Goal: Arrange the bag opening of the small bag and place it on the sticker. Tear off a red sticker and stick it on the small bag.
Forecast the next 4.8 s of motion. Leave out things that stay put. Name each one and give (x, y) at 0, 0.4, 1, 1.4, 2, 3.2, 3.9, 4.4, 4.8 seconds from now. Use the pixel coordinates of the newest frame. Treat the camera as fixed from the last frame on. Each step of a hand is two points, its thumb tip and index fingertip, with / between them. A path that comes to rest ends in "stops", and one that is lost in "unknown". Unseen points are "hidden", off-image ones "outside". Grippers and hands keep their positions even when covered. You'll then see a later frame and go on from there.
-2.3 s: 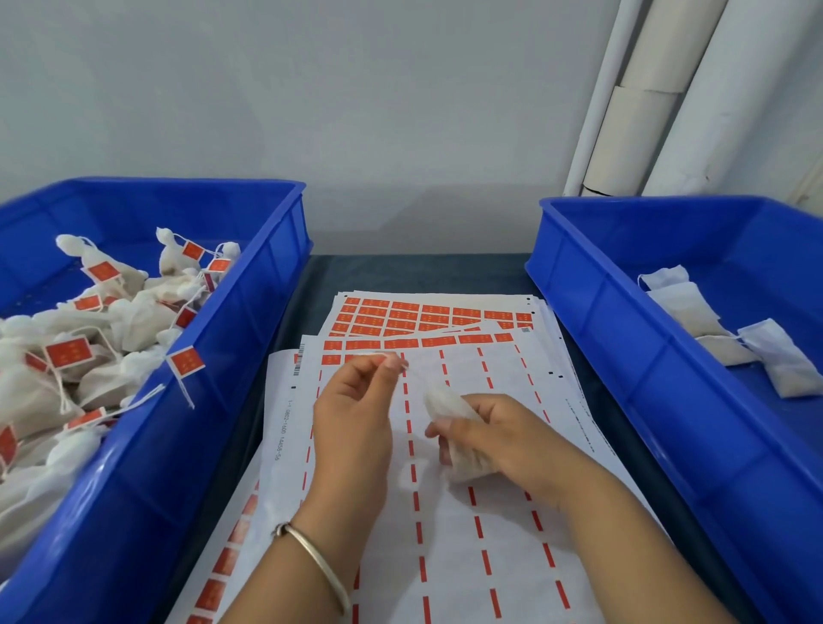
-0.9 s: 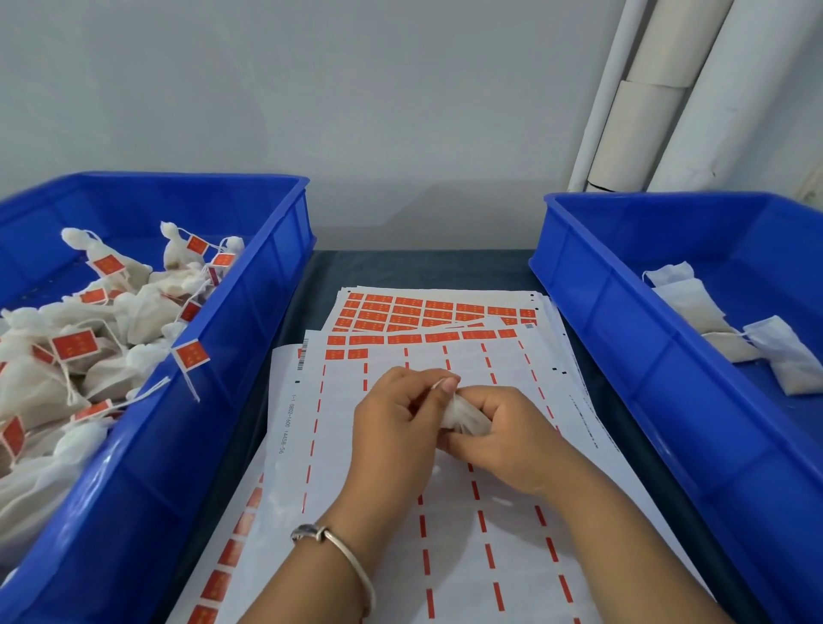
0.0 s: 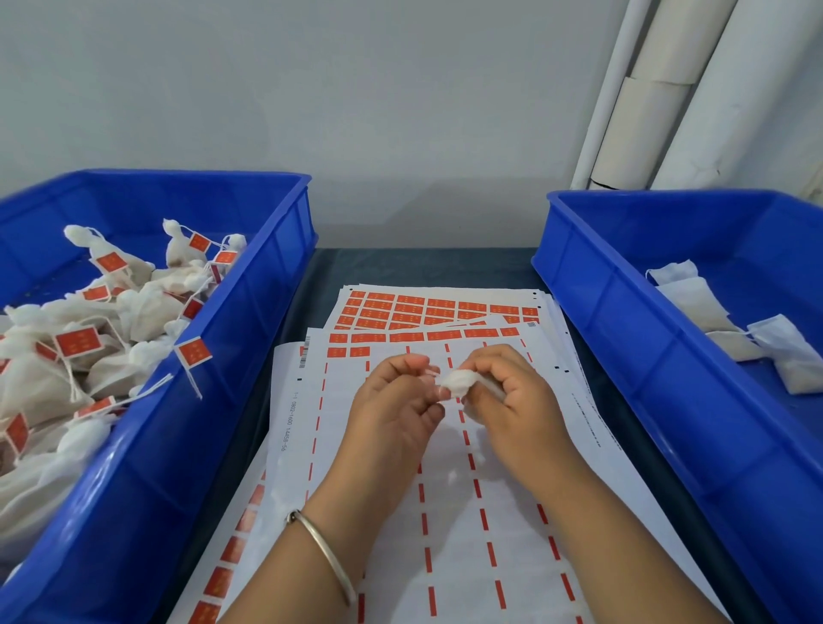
small white drawstring bag: (468, 386) (468, 420) (475, 409) (482, 423) (437, 445) (428, 398) stops
red sticker label: (348, 351) (348, 351) (348, 351) (348, 351) (348, 351) (348, 351) (355, 346) (363, 334) (350, 314)
left hand: (435, 378)/(438, 360) (431, 378)/(429, 368) (453, 383)/(453, 362) (435, 372)/(435, 357) (416, 351)/(409, 332) (384, 359)/(362, 327) (378, 358)/(365, 340) (370, 348)/(365, 340) (362, 346)/(363, 348)
right hand: (452, 373)/(451, 374) (442, 387)/(427, 381) (456, 372)/(436, 378) (448, 394)/(432, 377) (427, 400)/(404, 389) (412, 334)/(396, 343) stops

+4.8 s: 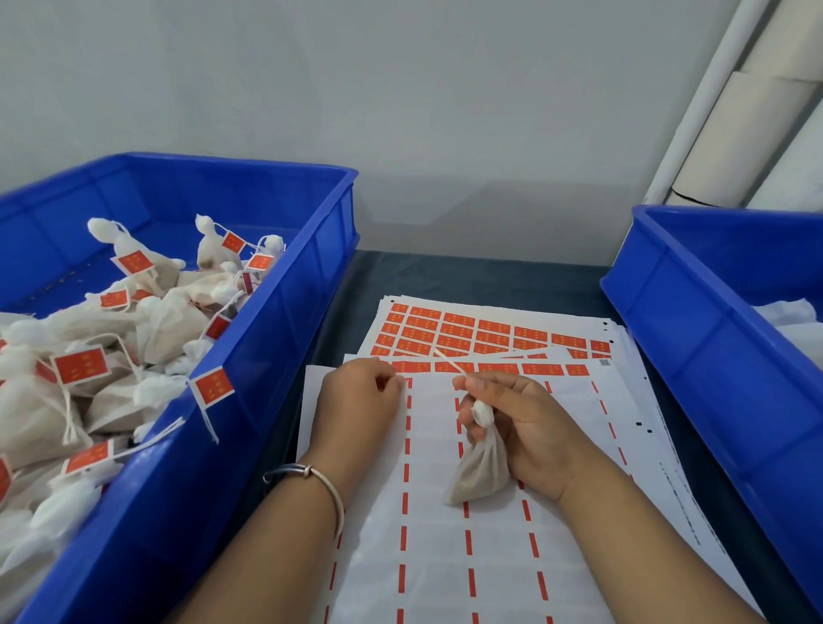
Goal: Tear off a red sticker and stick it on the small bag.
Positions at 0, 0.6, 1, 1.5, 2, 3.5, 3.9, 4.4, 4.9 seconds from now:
small white drawstring bag: (481, 462) (481, 463) (487, 460) (490, 455) (488, 455) (474, 443) (476, 445) (488, 426) (471, 438)
red sticker label: (401, 353) (379, 310) (504, 368) (539, 390) (546, 389) (527, 392) (526, 385) (536, 369) (560, 393)
left hand: (402, 371)/(404, 373) (347, 307)/(363, 308) (459, 346)/(477, 344) (472, 350)/(498, 352) (482, 352)/(505, 355) (492, 345)/(493, 347) (489, 347)/(491, 349) (516, 367)/(519, 375) (504, 345)/(507, 351)
right hand: (466, 380)/(444, 381) (474, 350)/(473, 359) (500, 338)/(504, 336) (503, 332)/(503, 334) (516, 326)/(520, 332) (491, 361)/(505, 317) (499, 350)/(521, 313) (514, 339)/(531, 305) (506, 346)/(516, 301)

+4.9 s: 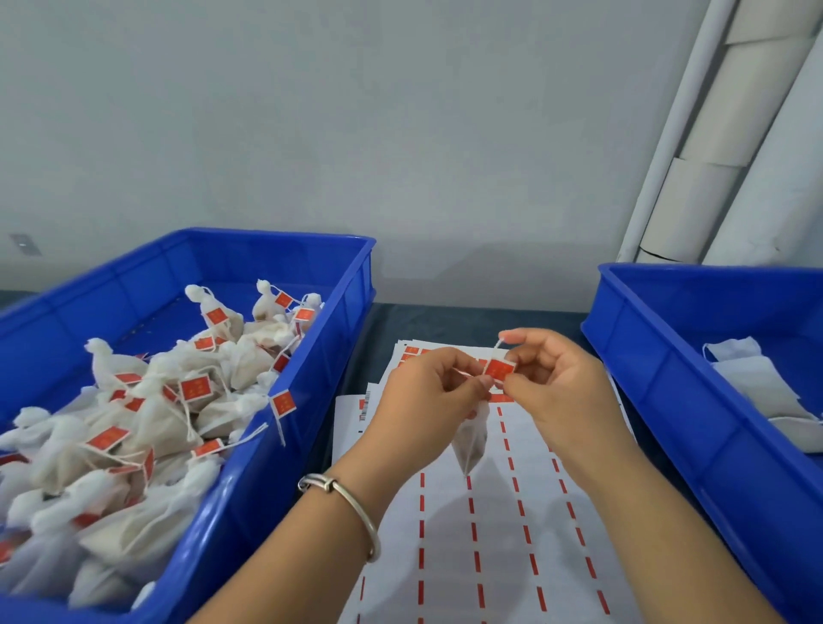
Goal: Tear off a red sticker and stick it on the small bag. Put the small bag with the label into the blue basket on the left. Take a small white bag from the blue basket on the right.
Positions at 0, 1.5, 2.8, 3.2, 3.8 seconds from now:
small white drawstring bag: (761, 386) (761, 386) (761, 386) (770, 428) (821, 458)
left hand: (492, 371)/(493, 375) (287, 288)/(282, 297) (540, 489)/(527, 440) stops
right hand: (494, 372)/(496, 339) (427, 476)/(419, 458) (776, 429)/(808, 452) (758, 448)/(785, 444) (772, 369)/(782, 394)

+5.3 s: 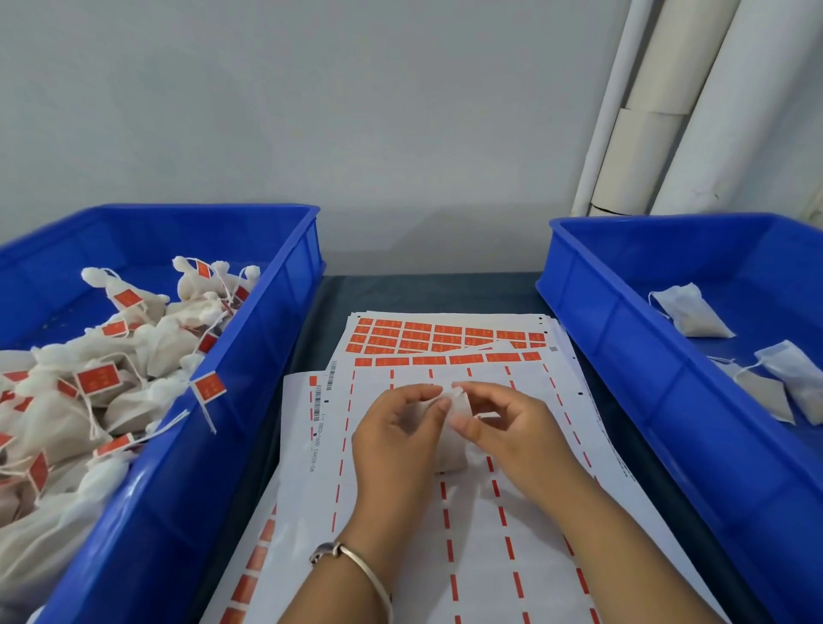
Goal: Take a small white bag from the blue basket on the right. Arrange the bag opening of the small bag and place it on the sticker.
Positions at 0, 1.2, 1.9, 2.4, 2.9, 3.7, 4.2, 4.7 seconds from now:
small white drawstring bag: (449, 432) (459, 453) (451, 437) (470, 443) (518, 406) (464, 447) (466, 431) (472, 427)
left hand: (448, 394)/(443, 390) (469, 398)/(471, 406) (439, 382)/(445, 370) (408, 366)/(416, 368) (418, 383)/(421, 387) (455, 390)/(464, 394) (441, 383)/(450, 389) (442, 401)/(454, 406)
right hand: (453, 410)/(450, 383) (486, 381)/(478, 388) (487, 369)/(476, 375) (450, 410)/(443, 446) (508, 366)/(493, 364) (433, 441)/(431, 454) (429, 437)/(444, 427) (443, 412)/(444, 404)

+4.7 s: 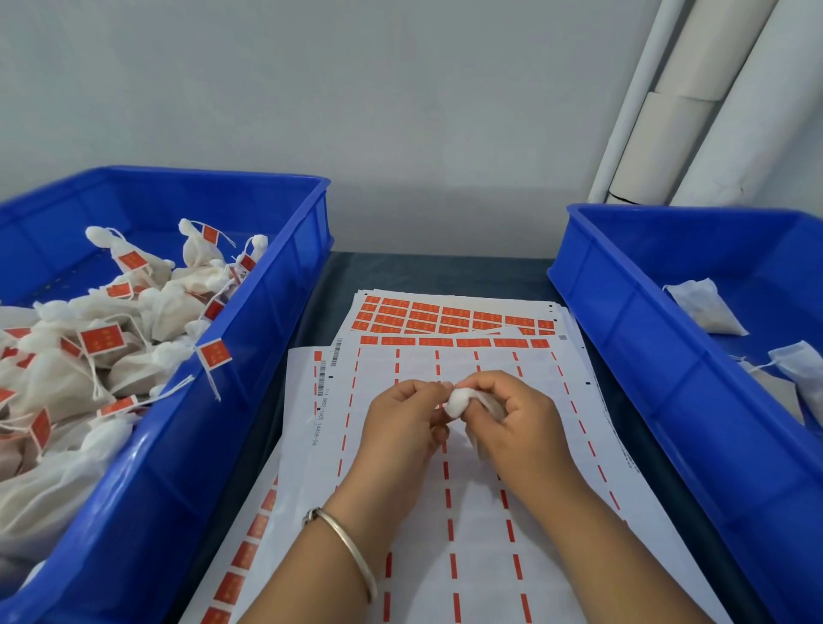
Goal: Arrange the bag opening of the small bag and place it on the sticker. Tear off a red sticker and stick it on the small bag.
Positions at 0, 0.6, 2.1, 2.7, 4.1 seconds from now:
small white drawstring bag: (478, 410) (476, 423) (489, 439) (523, 438) (599, 431)
white sheet of red stickers: (462, 480) (462, 480) (462, 480) (462, 480) (407, 483)
left hand: (449, 384)/(462, 389) (454, 379)/(446, 361) (408, 360)/(407, 357) (480, 415)/(450, 371) (522, 386)/(490, 349)
right hand: (451, 394)/(452, 386) (457, 385)/(444, 387) (449, 411)/(440, 382) (503, 359)/(491, 359) (532, 369)/(534, 364)

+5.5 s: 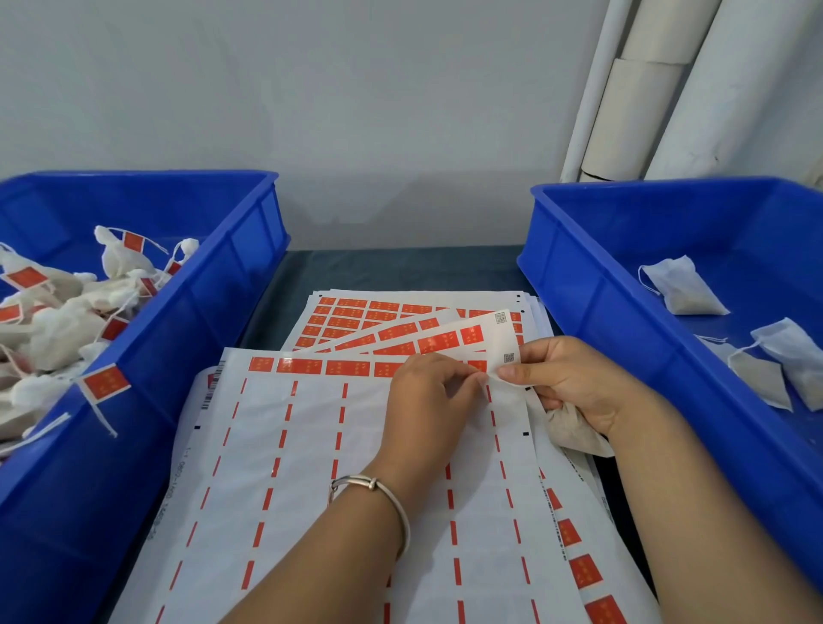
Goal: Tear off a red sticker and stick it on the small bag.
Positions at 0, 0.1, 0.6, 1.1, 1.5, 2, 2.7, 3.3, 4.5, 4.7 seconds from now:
left hand: (484, 371)/(482, 370) (481, 369)/(481, 369) (492, 372)/(478, 360) (482, 370)/(480, 364) (489, 372)/(479, 365) (485, 369)/(481, 369) (485, 368)/(478, 365) (482, 367)/(478, 372) (456, 368)/(455, 385) (449, 370)/(447, 388)
right hand: (494, 371)/(486, 367) (493, 371)/(487, 368) (498, 378)/(486, 368) (497, 377)/(486, 366) (496, 375)/(484, 363) (495, 373)/(486, 364) (496, 375)/(484, 363) (486, 358)/(483, 364) (492, 354)/(488, 356) (517, 368)/(498, 342)

